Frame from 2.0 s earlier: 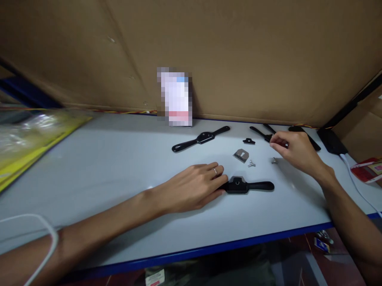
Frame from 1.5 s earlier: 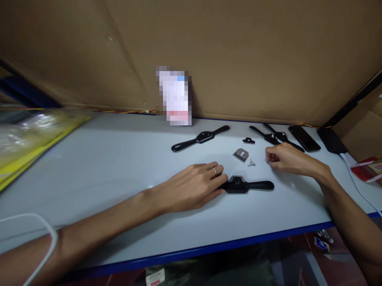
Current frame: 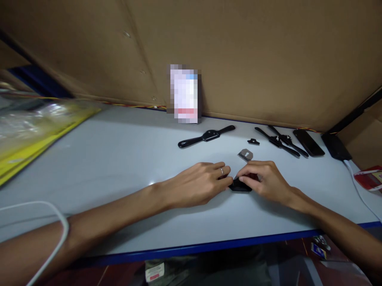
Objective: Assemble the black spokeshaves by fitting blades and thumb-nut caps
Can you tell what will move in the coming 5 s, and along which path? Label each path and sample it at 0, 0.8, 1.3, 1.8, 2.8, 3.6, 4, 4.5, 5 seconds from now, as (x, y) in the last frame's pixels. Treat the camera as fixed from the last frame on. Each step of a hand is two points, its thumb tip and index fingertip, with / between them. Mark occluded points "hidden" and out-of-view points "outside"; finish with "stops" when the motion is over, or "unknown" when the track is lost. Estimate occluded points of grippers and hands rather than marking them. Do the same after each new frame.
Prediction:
left hand: (224, 181)/(222, 186) (222, 180)/(221, 186) (223, 181)/(220, 186) (222, 181)/(220, 186) (221, 180)/(222, 186) (221, 180)/(221, 186) (222, 181)/(221, 186) (226, 185)/(236, 178) (226, 185)/(236, 178)
right hand: (240, 176)/(237, 181) (252, 174)/(239, 181) (254, 178)/(243, 188) (249, 178)/(238, 177) (242, 178)/(242, 183) (242, 177)/(249, 187) (241, 177)/(252, 188) (258, 186)/(246, 181) (256, 186)/(247, 186)

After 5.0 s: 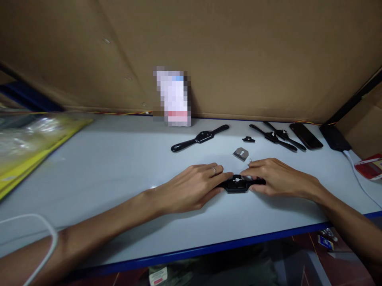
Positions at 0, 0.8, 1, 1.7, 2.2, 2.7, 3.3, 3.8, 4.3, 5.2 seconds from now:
left hand: (222, 186)/(232, 178) (221, 185)/(220, 185) (215, 182)/(220, 185) (214, 182)/(220, 185) (218, 183)/(219, 186) (220, 186)/(219, 187) (218, 185)/(221, 187) (222, 186)/(222, 186) (222, 184)/(219, 188) (223, 185)/(220, 188)
right hand: (253, 184)/(244, 185) (253, 187)/(247, 186) (253, 187)/(246, 186) (249, 181)/(237, 177) (245, 180)/(243, 182) (253, 189)/(252, 188) (256, 186)/(251, 190) (252, 187)/(252, 186) (238, 181)/(242, 180) (236, 179)/(239, 183)

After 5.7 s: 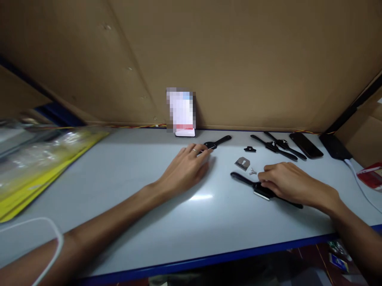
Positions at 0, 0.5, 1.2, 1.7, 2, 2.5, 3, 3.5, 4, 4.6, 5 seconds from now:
black spokeshave: (263, 191) (276, 172) (300, 172) (274, 157) (263, 153) stops
black spokeshave: (208, 147) (209, 149) (209, 149) (212, 156) (227, 177) (242, 197) stops
slotted steel blade: (242, 164) (242, 164) (242, 164) (242, 164) (242, 164) (243, 164) (244, 170) (242, 188) (240, 191) stops
left hand: (208, 162)/(212, 153) (198, 156)/(206, 148) (194, 160)/(207, 150) (195, 165)/(211, 154) (209, 182)/(229, 174) (225, 196)/(230, 194) (225, 199)/(225, 192) (222, 196)/(222, 195) (223, 191)/(219, 194) (227, 202)/(220, 193) (227, 202)/(220, 192)
right hand: (267, 182)/(272, 190) (281, 165)/(283, 172) (310, 167)/(306, 173) (279, 150)/(274, 153) (268, 151)/(264, 152) (246, 167)/(250, 164) (248, 170)/(251, 170) (243, 183)/(247, 187) (242, 186)/(245, 191) (265, 151)/(261, 151) (261, 152)/(254, 150)

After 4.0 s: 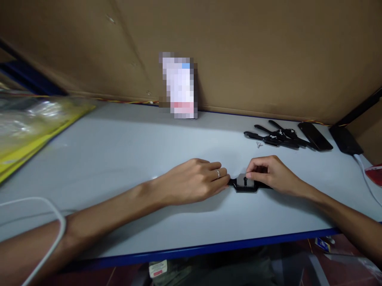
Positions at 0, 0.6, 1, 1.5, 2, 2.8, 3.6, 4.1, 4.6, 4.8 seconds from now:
small black blade cap: hidden hidden hidden (256, 141) (261, 157) (260, 156) (247, 183) stops
silver thumb screw: (259, 145) (259, 145) (259, 145) (259, 145) (259, 145) (259, 145) (264, 171) (261, 164) (251, 171) (251, 171)
left hand: (225, 180)/(221, 181) (229, 191)/(222, 181) (229, 190)/(222, 179) (229, 190)/(223, 179) (229, 189)/(222, 179) (229, 186)/(222, 181) (229, 187)/(222, 182) (228, 187)/(222, 181) (219, 177)/(220, 184) (221, 177)/(220, 183)
right hand: (246, 175)/(249, 180) (273, 140)/(267, 140) (268, 140)/(260, 138) (261, 145)/(256, 144) (261, 160)/(263, 154) (261, 152)/(261, 157) (272, 174)/(273, 174) (263, 164)/(267, 169) (261, 165)/(263, 165) (262, 166)/(257, 165)

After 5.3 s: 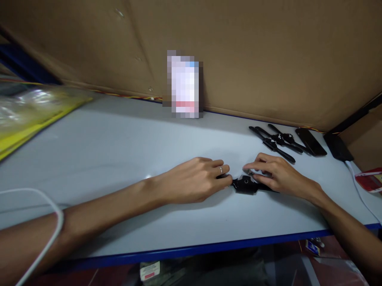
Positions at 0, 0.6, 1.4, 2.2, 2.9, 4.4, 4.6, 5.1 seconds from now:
silver thumb screw: (250, 172) (251, 176) (246, 176) stops
right hand: (255, 175)/(243, 171) (251, 173)/(252, 177) (246, 174)/(247, 177) (245, 173)/(240, 172) (246, 173)/(251, 181) (244, 177)/(252, 187) (246, 172)/(251, 183) (252, 172)/(248, 171)

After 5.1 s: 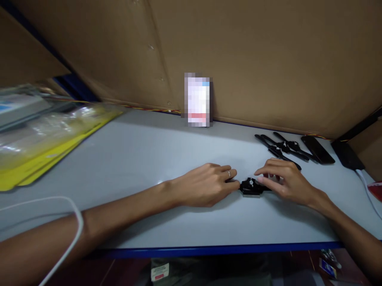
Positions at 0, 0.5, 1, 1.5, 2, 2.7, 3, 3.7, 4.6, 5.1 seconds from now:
left hand: (230, 184)/(227, 189) (234, 192)/(241, 182) (234, 190)/(233, 185) (234, 190)/(237, 183) (234, 191)/(240, 182) (235, 189)/(234, 184) (235, 189)/(234, 185) (234, 188)/(231, 188) (233, 188)/(230, 188) (229, 185)/(230, 188)
right hand: (258, 179)/(254, 178) (258, 196)/(255, 193) (259, 193)/(255, 192) (259, 195)/(254, 191) (258, 193)/(255, 192) (252, 186)/(251, 187) (258, 192)/(255, 184) (255, 198)/(259, 195) (250, 186)/(251, 184) (248, 182)/(253, 188)

